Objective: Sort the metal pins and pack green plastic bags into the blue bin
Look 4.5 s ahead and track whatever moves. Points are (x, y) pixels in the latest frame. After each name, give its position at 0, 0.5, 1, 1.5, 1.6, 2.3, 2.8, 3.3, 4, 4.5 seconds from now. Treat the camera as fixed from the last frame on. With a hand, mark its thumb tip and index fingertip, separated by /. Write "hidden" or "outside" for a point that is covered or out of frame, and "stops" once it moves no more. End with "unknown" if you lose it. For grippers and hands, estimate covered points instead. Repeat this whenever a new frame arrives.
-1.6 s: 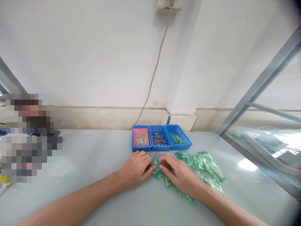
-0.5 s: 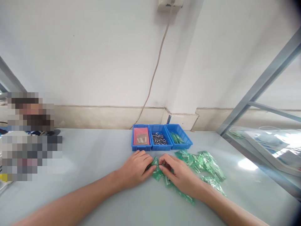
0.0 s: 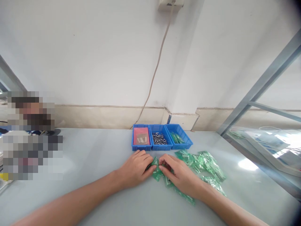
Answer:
small green plastic bag: (157, 168) (156, 164) (156, 161) (157, 161) (156, 161) (158, 160) (158, 159) (157, 160) (156, 162) (156, 163)
left hand: (155, 166)/(149, 168) (154, 162)/(149, 165) (152, 161)/(156, 155) (148, 161)/(157, 153) (148, 161)/(157, 154) (155, 163)/(152, 163) (153, 162)/(154, 162) (151, 162)/(154, 162) (151, 164)/(152, 165) (151, 164)/(152, 165)
right hand: (161, 165)/(162, 169) (162, 165)/(161, 165) (166, 165)/(161, 163) (166, 163)/(162, 161) (166, 163)/(162, 161) (164, 159)/(162, 163) (164, 160)/(161, 162) (164, 161)/(161, 162) (162, 164)/(160, 165) (162, 164)/(160, 165)

